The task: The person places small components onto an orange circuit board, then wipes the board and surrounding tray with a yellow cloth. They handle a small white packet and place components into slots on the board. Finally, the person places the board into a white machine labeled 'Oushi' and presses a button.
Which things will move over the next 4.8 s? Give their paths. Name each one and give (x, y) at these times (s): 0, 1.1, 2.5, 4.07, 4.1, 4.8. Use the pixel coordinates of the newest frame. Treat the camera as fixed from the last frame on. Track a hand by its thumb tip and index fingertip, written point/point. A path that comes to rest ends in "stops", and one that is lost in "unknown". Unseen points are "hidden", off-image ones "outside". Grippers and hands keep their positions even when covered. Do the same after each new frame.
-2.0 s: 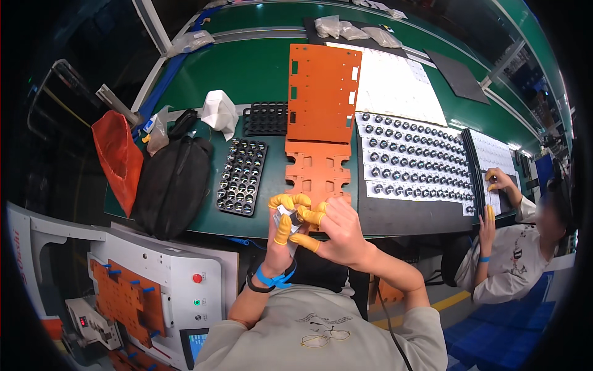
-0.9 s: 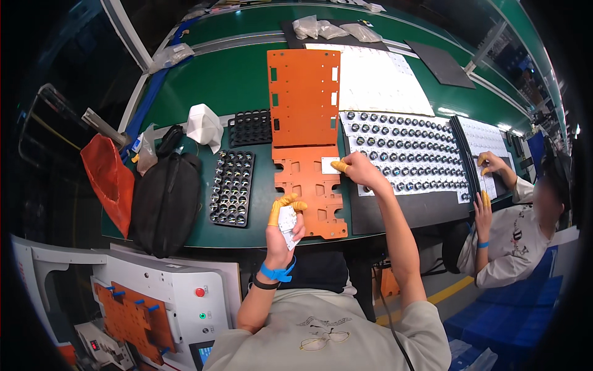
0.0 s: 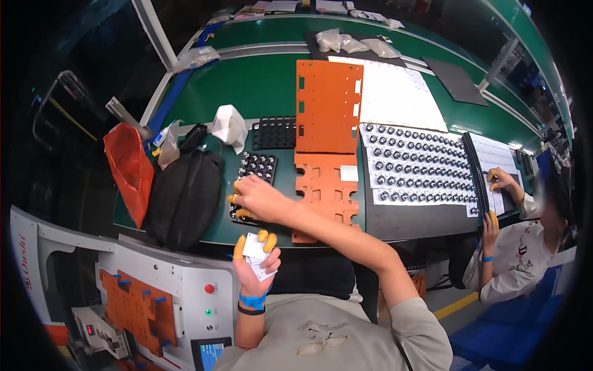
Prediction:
stack of small white circuit boards: (258, 258) (301, 223) (312, 234) (301, 227) (301, 228) (238, 258)
small white circuit board: (254, 246) (308, 210) (321, 210) (347, 195) (347, 195) (352, 195)
small black round component: hidden (328, 174) (328, 215) hidden hidden hidden
left hand: (243, 237)/(261, 239) (292, 208)/(312, 203) (301, 206)/(324, 200) (296, 203)/(308, 207) (295, 203)/(308, 207) (221, 238)/(236, 227)
right hand: (241, 210)/(237, 203) (330, 182)/(331, 165) (331, 222)/(333, 206) (351, 195)/(357, 202) (350, 195)/(357, 202) (246, 201)/(253, 190)

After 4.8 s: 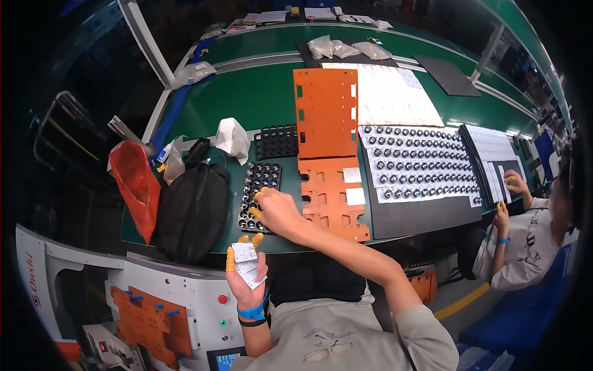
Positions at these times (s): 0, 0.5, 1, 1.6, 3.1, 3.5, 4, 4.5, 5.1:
stack of small white circuit boards: (248, 267) (252, 267) (287, 266) (291, 252) (299, 237) (298, 239) (262, 249) (250, 260) (254, 265)
small white circuit board: (245, 252) (251, 250) (288, 241) (302, 240) (362, 219) stops
small white circuit board: hidden hidden hidden hidden hidden hidden (257, 237) (245, 241) (252, 243)
left hand: (230, 249)/(245, 236) (237, 248)/(250, 236) (273, 241)/(287, 222) (300, 247)/(298, 225) (291, 216)/(305, 204) (289, 218)/(305, 212) (248, 235)/(257, 219) (231, 240)/(242, 227) (237, 246)/(247, 230)
right hand: (253, 211)/(259, 200) (246, 209)/(254, 203) (312, 243)/(304, 226) (317, 246)/(314, 233) (365, 219)/(370, 224) (362, 223)/(371, 228) (307, 213)/(318, 206) (244, 202)/(251, 194) (266, 234)/(262, 223)

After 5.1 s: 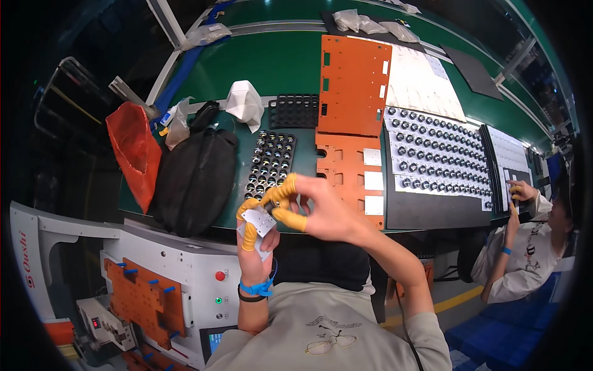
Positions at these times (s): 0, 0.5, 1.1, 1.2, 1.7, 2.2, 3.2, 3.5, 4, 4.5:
stack of small white circuit boards: (260, 246) (274, 240) (289, 226) (293, 224) hidden hidden hidden hidden (264, 206) (240, 216)
small white circuit board: (259, 221) (282, 228) (305, 216) (309, 215) (327, 212) (335, 201) (320, 154) (321, 154) (326, 153) (326, 153)
small black round component: (271, 207) (289, 227) (311, 217) (313, 215) hidden hidden hidden hidden hidden hidden
left hand: (243, 224)/(255, 206) (288, 236)/(278, 213) (306, 223)/(300, 203) (308, 219)/(304, 202) (340, 214)/(330, 196) (328, 205)/(325, 194) (307, 154)/(299, 151) (310, 157)/(300, 154) (263, 194)/(256, 181) (234, 213)/(229, 197)
right hand: (278, 213)/(275, 201) (301, 235)/(300, 222) (323, 230)/(327, 219) (327, 229)/(332, 221) (331, 222)/(342, 217) (337, 209)/(340, 203) (346, 213)/(348, 188) (333, 219)/(334, 194) (307, 185)/(306, 167) (255, 170)/(258, 163)

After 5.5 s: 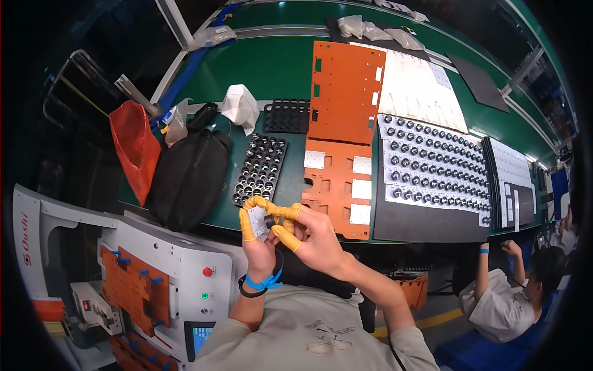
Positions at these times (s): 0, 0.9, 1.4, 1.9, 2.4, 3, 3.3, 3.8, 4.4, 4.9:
stack of small white circuit boards: (262, 236) (289, 235) (304, 234) (315, 231) hidden hidden hidden hidden hidden hidden
small white circuit board: (258, 220) (282, 227) (306, 220) (320, 216) (320, 214) (310, 204) (309, 180) (312, 184) stops
small black round component: (270, 221) (287, 226) (311, 217) (324, 211) (340, 205) hidden hidden hidden hidden hidden
left hand: (237, 210)/(259, 198) (266, 212)/(291, 209) (287, 208)/(317, 206) (299, 203)/(329, 212) (329, 223)/(327, 204) (310, 200)/(303, 196) (300, 179)/(293, 181) (302, 185)/(296, 185) (251, 158)/(236, 156) (250, 156)/(241, 153)
right hand: (277, 232)/(277, 215) (295, 243)/(296, 222) (312, 230)/(313, 204) (325, 223)/(327, 199) (339, 215)/(341, 197) (334, 220)/(338, 190) (347, 218)/(352, 190) (345, 218)/(349, 192) (312, 230)/(309, 206) (313, 232)/(309, 212)

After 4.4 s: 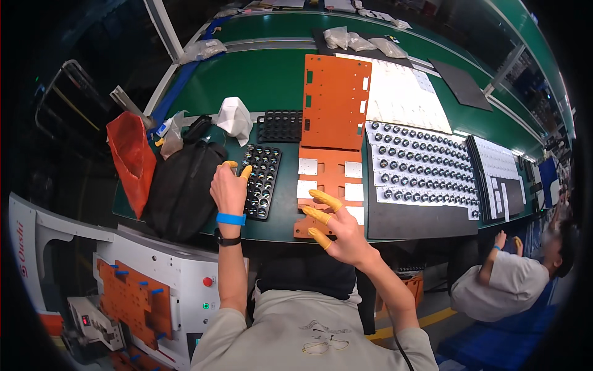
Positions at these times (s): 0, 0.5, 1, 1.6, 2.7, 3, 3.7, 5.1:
small white circuit board: hidden hidden (295, 225) (304, 218) (305, 216) (316, 215) hidden (300, 216)
small black round component: hidden (239, 167) (314, 229) (330, 212) (308, 215) (318, 219) hidden hidden
left hand: (246, 168)/(232, 166) (245, 166)/(236, 164) (304, 227)/(319, 228) (304, 196)/(324, 200) (283, 212)/(303, 180) (301, 241)/(306, 177) (349, 257)/(338, 198) (293, 218)/(287, 219)
right hand: (311, 232)/(307, 210) (312, 234)/(307, 214) (322, 233)/(313, 217) (330, 222)/(333, 204) (307, 233)/(310, 208) (313, 235)/(312, 210) (321, 225)/(322, 221) (370, 226)/(356, 216)

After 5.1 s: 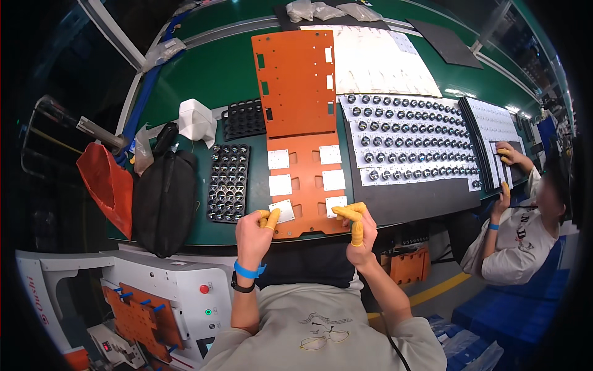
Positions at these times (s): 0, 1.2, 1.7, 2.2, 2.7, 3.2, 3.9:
orange hinged fixture: (302, 134) (305, 132) (308, 175) (310, 177) (314, 172) (286, 195) (129, 315)
left hand: (274, 215)/(269, 216) (279, 210)/(270, 217) (281, 210)/(273, 223) (282, 216)/(288, 225) (293, 224)/(296, 220) (290, 308)/(275, 266) (161, 361)/(146, 345)
right hand: (353, 220)/(338, 209) (320, 77)/(344, 60) (344, 171)/(346, 144) (333, 231)/(333, 195) (359, 187)/(350, 178) (340, 257)/(330, 205) (265, 337)/(228, 319)

